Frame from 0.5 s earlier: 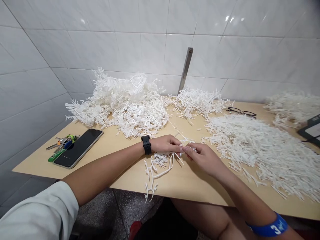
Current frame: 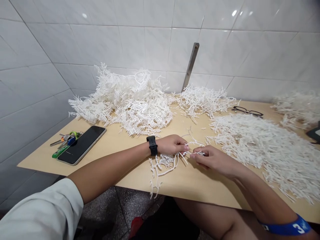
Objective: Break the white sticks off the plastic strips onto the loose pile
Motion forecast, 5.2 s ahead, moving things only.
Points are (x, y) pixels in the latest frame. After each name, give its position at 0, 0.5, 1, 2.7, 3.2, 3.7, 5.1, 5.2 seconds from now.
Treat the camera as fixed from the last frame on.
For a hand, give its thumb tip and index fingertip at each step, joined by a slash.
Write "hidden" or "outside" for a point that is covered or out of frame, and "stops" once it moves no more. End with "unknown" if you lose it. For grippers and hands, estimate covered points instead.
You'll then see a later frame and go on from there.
white branched plastic strip bunch: (166, 162) (167, 158) (165, 160) (191, 147) (203, 144) (187, 140) (181, 155) (182, 155)
left hand: (194, 151)/(182, 155) (191, 144)/(181, 151) (188, 155)/(177, 158) (184, 128)/(188, 128) (188, 134)/(184, 133) (191, 142)/(189, 142) (195, 151)/(178, 153) (195, 150)/(178, 151)
right hand: (188, 155)/(202, 166) (223, 141)/(219, 136) (185, 158)/(200, 166) (193, 142)/(194, 150) (204, 145)/(210, 150) (199, 143)/(198, 151) (188, 159)/(201, 169) (188, 159)/(203, 168)

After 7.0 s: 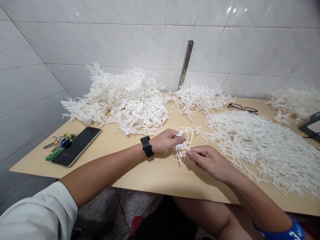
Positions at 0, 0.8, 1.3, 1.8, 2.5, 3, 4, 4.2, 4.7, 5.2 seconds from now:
white branched plastic strip bunch: (183, 145) (186, 147) (163, 122) (177, 134) (180, 145) (183, 149) (181, 148) (181, 149) (178, 147) (174, 132)
left hand: (191, 139)/(175, 145) (196, 138)/(179, 144) (169, 105)/(161, 118) (180, 125)/(175, 135) (191, 142)/(179, 153) (194, 148)/(180, 156) (191, 142)/(178, 153) (190, 142)/(178, 152) (188, 137)/(174, 147) (173, 113)/(164, 127)
right hand: (185, 152)/(199, 168) (194, 156)/(210, 168) (192, 160)/(203, 173) (222, 136)/(226, 148) (180, 150)/(181, 158) (181, 149)/(190, 165) (179, 156)/(181, 162) (178, 155)/(181, 157) (181, 149)/(187, 167) (193, 148)/(196, 159)

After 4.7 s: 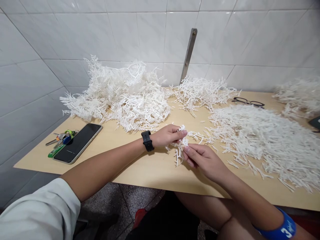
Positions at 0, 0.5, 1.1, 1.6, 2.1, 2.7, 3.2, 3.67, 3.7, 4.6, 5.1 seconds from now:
white branched plastic strip bunch: (181, 143) (177, 128) (182, 133) (184, 137) (180, 129) (185, 137) (181, 140) (184, 141) (184, 141) (188, 143) (184, 141)
left hand: (192, 133)/(177, 142) (176, 108)/(166, 122) (187, 121)/(174, 135) (193, 133)/(180, 144) (182, 117)/(176, 128) (189, 133)/(189, 133) (190, 142)/(181, 132) (185, 144)/(183, 135) (185, 146)/(184, 135) (188, 136)/(185, 136) (186, 133)/(185, 135)
right hand: (184, 145)/(190, 163) (197, 144)/(200, 155) (234, 134)/(229, 137) (184, 145)/(190, 156) (211, 140)/(201, 138) (203, 137)/(200, 141) (194, 133)/(191, 145) (184, 139)/(184, 144) (185, 139)/(184, 144) (185, 140)/(191, 149) (187, 139)/(191, 147)

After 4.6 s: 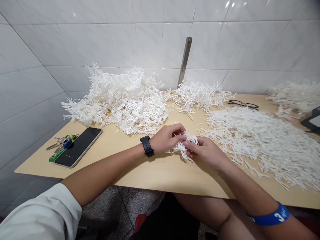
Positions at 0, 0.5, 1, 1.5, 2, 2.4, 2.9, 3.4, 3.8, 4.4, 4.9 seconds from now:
white branched plastic strip bunch: (186, 145) (182, 143) (182, 143) (179, 141) (179, 140) (174, 134) (179, 140) (177, 140) (178, 143) (179, 137) (178, 141)
left hand: (185, 138)/(183, 138) (184, 135)/(183, 137) (190, 140)/(183, 141) (192, 137)/(180, 150) (189, 137)/(178, 147) (180, 131)/(175, 141) (187, 139)/(176, 146) (189, 144)/(177, 150) (191, 147)/(181, 153) (182, 132)/(188, 131) (181, 138)/(186, 140)
right hand: (183, 142)/(189, 151) (185, 141)/(189, 148) (183, 142)/(190, 153) (182, 142)/(185, 156) (184, 146)/(189, 160) (182, 159)/(189, 176) (203, 135)/(202, 131) (183, 148)/(182, 156) (188, 154)/(191, 162) (211, 138)/(204, 135) (206, 135)/(211, 146)

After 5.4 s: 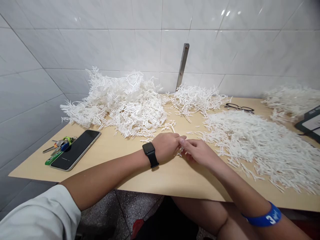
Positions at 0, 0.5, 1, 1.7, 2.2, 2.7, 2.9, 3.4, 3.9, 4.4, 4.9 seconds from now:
white branched plastic strip bunch: (179, 147) (181, 146) (173, 140) (170, 132) (177, 142) (176, 139) (177, 141) (174, 134) (175, 139) (176, 142) (176, 145)
left hand: (183, 144)/(183, 145) (183, 142)/(186, 142) (180, 142)/(170, 148) (174, 118)/(175, 117) (186, 132)/(183, 137) (186, 147)/(182, 148) (187, 148)/(182, 150) (184, 138)/(179, 140) (184, 137)/(181, 142) (183, 136)/(191, 140) (179, 133)/(189, 136)
right hand: (179, 139)/(183, 154) (181, 142)/(189, 154) (184, 152)/(198, 165) (211, 134)/(207, 130) (179, 148)/(185, 157) (180, 149)/(186, 158) (181, 152)/(186, 163) (205, 145)/(203, 148) (175, 159)/(181, 171) (199, 142)/(198, 141) (173, 151)/(178, 161)

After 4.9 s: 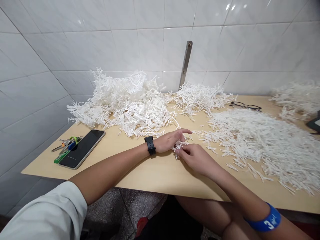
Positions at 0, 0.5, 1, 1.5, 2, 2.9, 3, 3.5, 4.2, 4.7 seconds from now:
white branched plastic strip bunch: (179, 144) (186, 145) (177, 135) (180, 139) (179, 141) (174, 128) (175, 127) (166, 124) (172, 127) (231, 96)
left hand: (183, 132)/(192, 135) (185, 154)/(182, 151) (183, 139)/(173, 143) (181, 144)/(175, 147) (184, 145)/(177, 147) (181, 127)/(174, 134) (178, 123)/(178, 131) (161, 109)/(169, 109) (157, 109)/(165, 104) (182, 135)/(185, 130)
right hand: (176, 150)/(181, 161) (193, 143)/(201, 159) (209, 151)/(225, 165) (214, 135)/(215, 142) (182, 151)/(189, 163) (207, 142)/(204, 145) (214, 141)/(210, 143) (211, 132)/(211, 141) (190, 135)/(186, 139) (244, 94)/(240, 101)

